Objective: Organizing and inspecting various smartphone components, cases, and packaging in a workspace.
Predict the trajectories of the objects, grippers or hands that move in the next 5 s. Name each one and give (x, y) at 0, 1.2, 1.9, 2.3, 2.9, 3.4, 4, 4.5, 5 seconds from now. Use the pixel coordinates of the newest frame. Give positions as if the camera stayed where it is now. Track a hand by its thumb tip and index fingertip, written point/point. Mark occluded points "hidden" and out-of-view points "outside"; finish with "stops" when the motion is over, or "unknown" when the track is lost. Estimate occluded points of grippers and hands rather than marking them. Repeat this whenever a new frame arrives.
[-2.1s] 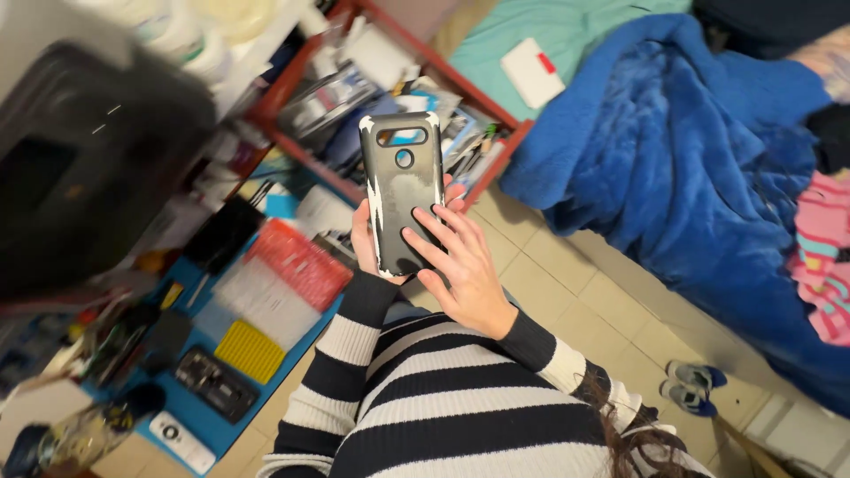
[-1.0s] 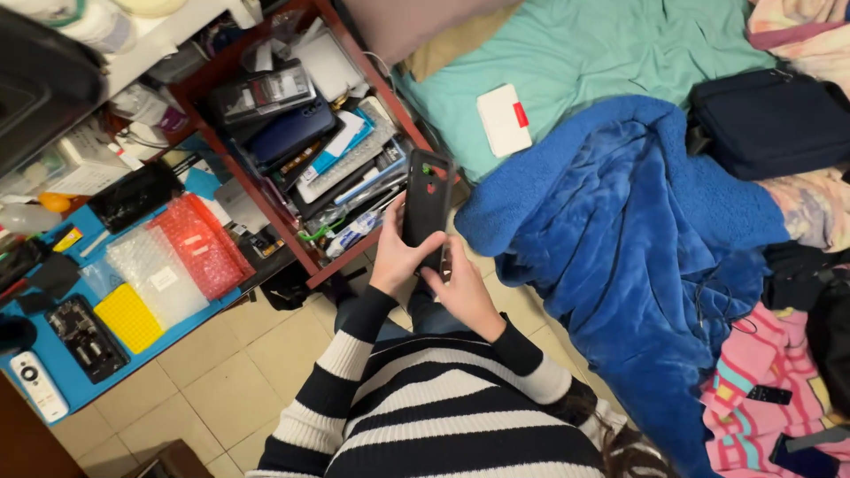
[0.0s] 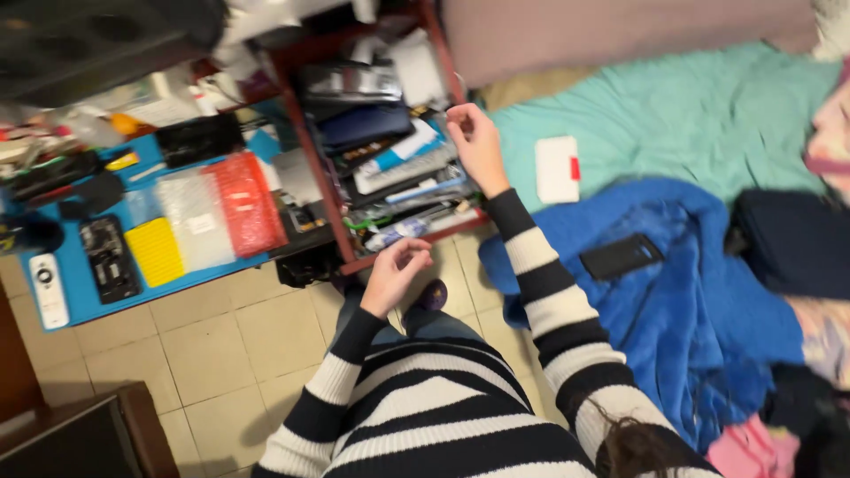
white and yellow battery package: (417, 66) (419, 73) (248, 198) (231, 238) (158, 232) (137, 225) (86, 243) (76, 311) outside
left hand: (425, 255)/(428, 249) (303, 230)/(313, 228) (246, 203)/(254, 194) (231, 243)/(239, 235) (162, 239)/(171, 232) (149, 234)/(138, 219) (110, 242)/(132, 216) (97, 294)/(82, 286) (8, 331)/(7, 321)
right hand: (450, 123)/(449, 116) (441, 86)/(446, 59) (275, 208)/(273, 194) (254, 244)/(253, 238) (187, 232)/(188, 227) (169, 233)/(169, 224) (110, 275)/(96, 238) (109, 282)/(137, 283) (36, 306)/(69, 309)

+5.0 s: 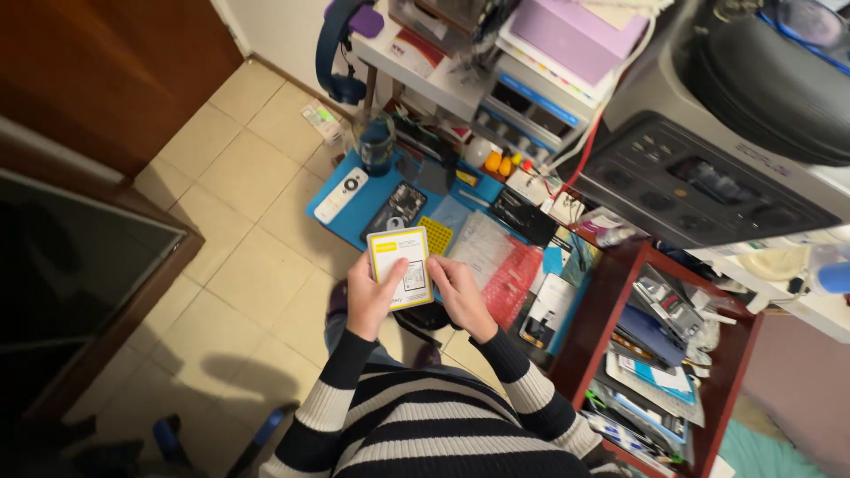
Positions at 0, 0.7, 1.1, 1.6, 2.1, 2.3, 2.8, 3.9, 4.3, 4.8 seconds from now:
white and yellow battery package: (401, 267) (301, 123) (311, 98) (314, 92) (314, 60) (336, 52) (385, 25) (402, 14) (405, 12) (417, 20)
clear plastic organizer drawer: hidden (410, 10) (410, 10) (416, 16) (401, 34) (400, 34) (398, 43) stops
left hand: (406, 261)/(401, 247) (295, 113)/(310, 114) (307, 90)/(321, 93) (310, 84)/(323, 89) (306, 57)/(319, 58) (327, 50)/(337, 46) (383, 41)/(389, 36) (379, 26)/(380, 4) (386, 39)/outside (395, 41)/(397, 0)
right hand: (430, 261)/(427, 272) (417, 17)/(425, 0) outside (423, 24)/(427, 26) (397, 59)/(397, 59) (395, 61)/(396, 59) (379, 55)/(396, 32) (404, 50)/(416, 37) (411, 47)/(421, 36) (422, 53)/(428, 44)

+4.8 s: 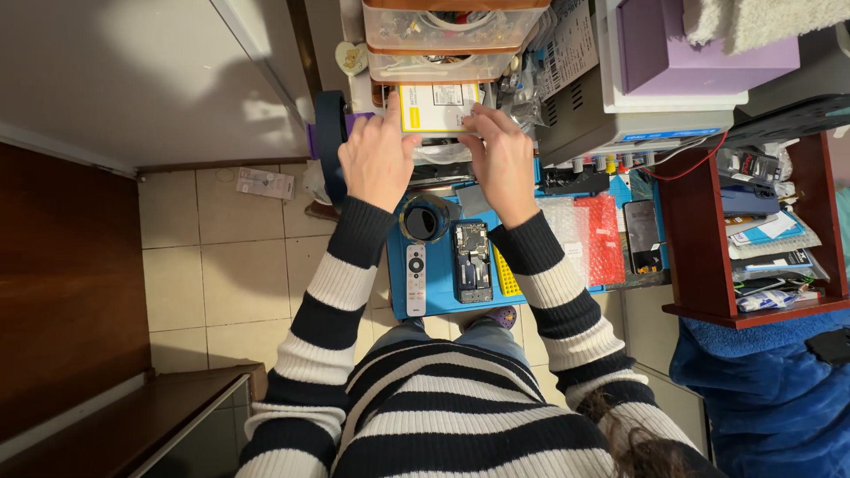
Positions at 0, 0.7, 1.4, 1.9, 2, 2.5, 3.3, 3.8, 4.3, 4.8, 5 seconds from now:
white and yellow battery package: (438, 108) (436, 102) (439, 105) (435, 93) (434, 92) (444, 91) hidden hidden hidden hidden hidden
clear plastic organizer drawer: (436, 149) (436, 149) (436, 149) (436, 149) (436, 149) (442, 138) (435, 98) (438, 90) (438, 90) hidden hidden
left hand: (417, 140)/(391, 94) (414, 123)/(394, 101) (419, 134)/(393, 98) (417, 111)/(389, 96) (415, 109)/(389, 96) (418, 155)/(381, 148) (410, 91)/(369, 82) (455, 169)/(437, 155) (633, 293)/(627, 283) (782, 325)/(771, 322) (783, 315)/(772, 313)
right hand: (465, 138)/(469, 126) (466, 122)/(467, 107) (461, 128)/(461, 95) (465, 103)/(470, 94) (463, 105)/(469, 98) (468, 161)/(473, 160) (459, 136)/(461, 94) (482, 195)/(488, 161) (656, 282)/(662, 265) (799, 300)/(798, 292) (805, 269)/(803, 261)

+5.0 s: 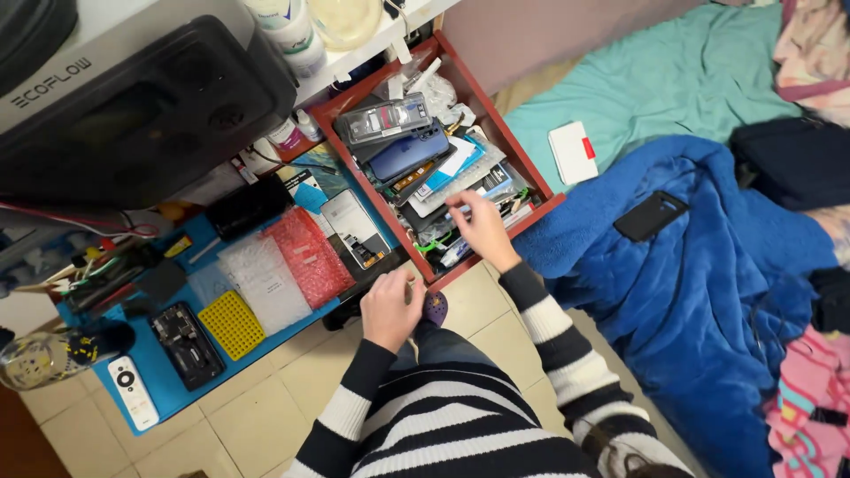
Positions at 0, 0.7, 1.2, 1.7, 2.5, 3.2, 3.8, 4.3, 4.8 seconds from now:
clear blister pack with red and black label: (385, 118) (392, 120) (435, 144) (456, 170) (597, 141) (463, 197) (437, 162) (411, 219) (410, 208)
blue-gray phone back cover: hidden (380, 130) (419, 142) (411, 156) (461, 220) (427, 270) (442, 233) (410, 272) (354, 254)
left hand: (420, 281)/(411, 283) (371, 278)/(364, 282) (394, 226)/(385, 218) (416, 175)/(421, 186) (471, 259)/(474, 263) (438, 312)/(436, 324) (372, 239)/(368, 225) (399, 281)/(400, 286) (340, 267)/(346, 274)
right hand: (451, 209)/(449, 201) (416, 114)/(435, 98) (481, 150)/(482, 143) (493, 210)/(501, 207) (590, 197)/(589, 185) (498, 233)/(484, 200) (465, 244)/(463, 242) (431, 277)/(430, 276) (427, 253)/(438, 198)

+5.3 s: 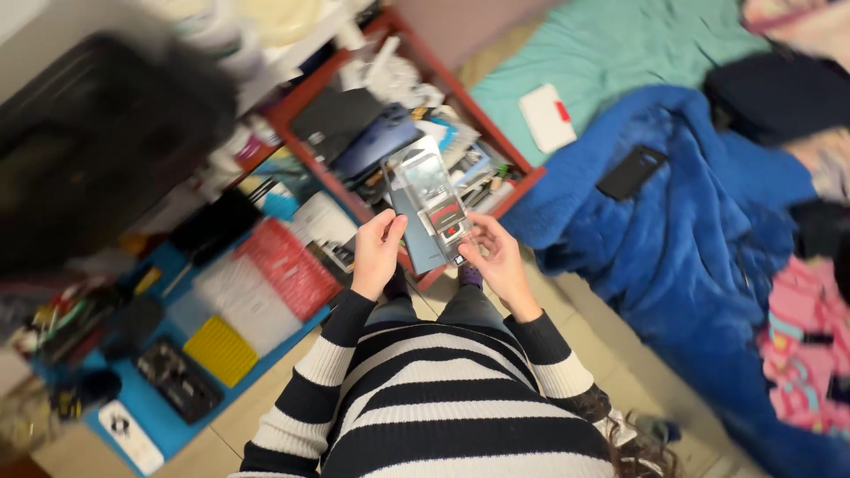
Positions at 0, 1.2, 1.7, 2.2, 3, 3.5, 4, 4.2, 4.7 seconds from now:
clear blister pack with red and black label: (436, 199) (682, 203) stops
blue-gray phone back cover: (416, 232) (620, 196) (569, 195) (403, 318) (292, 343) (302, 376) (313, 366) (308, 369) (198, 419)
left hand: (404, 218)/(402, 234) (606, 196)/(597, 209) (564, 188)/(561, 191) (407, 318)/(405, 314) (289, 346)/(283, 339) (276, 398)/(273, 385) (336, 375)/(337, 367) (324, 383)/(326, 375) (231, 423)/(248, 413)
right hand: (458, 250)/(464, 215) (678, 212)/(677, 211) (566, 217)/(556, 166) (420, 299)/(407, 296) (333, 347)/(327, 347) (350, 349)/(368, 347) (353, 341)/(369, 353) (336, 360)/(344, 359) (212, 414)/(216, 416)

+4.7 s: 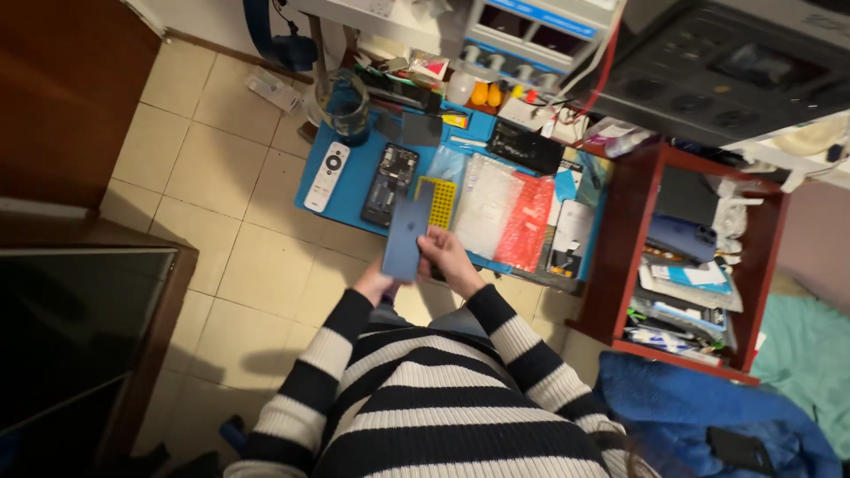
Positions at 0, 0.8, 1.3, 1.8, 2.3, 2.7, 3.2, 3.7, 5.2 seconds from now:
blue-gray phone back cover: (408, 230) (391, 192) (391, 192) (391, 194) (409, 180) (431, 188) (433, 205) (432, 195) (432, 195)
left hand: (409, 256)/(421, 264) (373, 208)/(366, 199) (374, 204)/(367, 196) (378, 208)/(367, 198) (388, 187)/(389, 185) (406, 196)/(409, 192) (381, 224)/(383, 227) (395, 226)/(396, 230) (630, 290)/(623, 289)
right hand: (420, 239)/(416, 241) (396, 205)/(411, 204) (398, 201)/(416, 202) (399, 197)/(410, 202) (427, 188)/(425, 189) (445, 206)/(448, 200) (451, 209)/(454, 203) (450, 217)/(447, 214) (675, 209)/(700, 204)

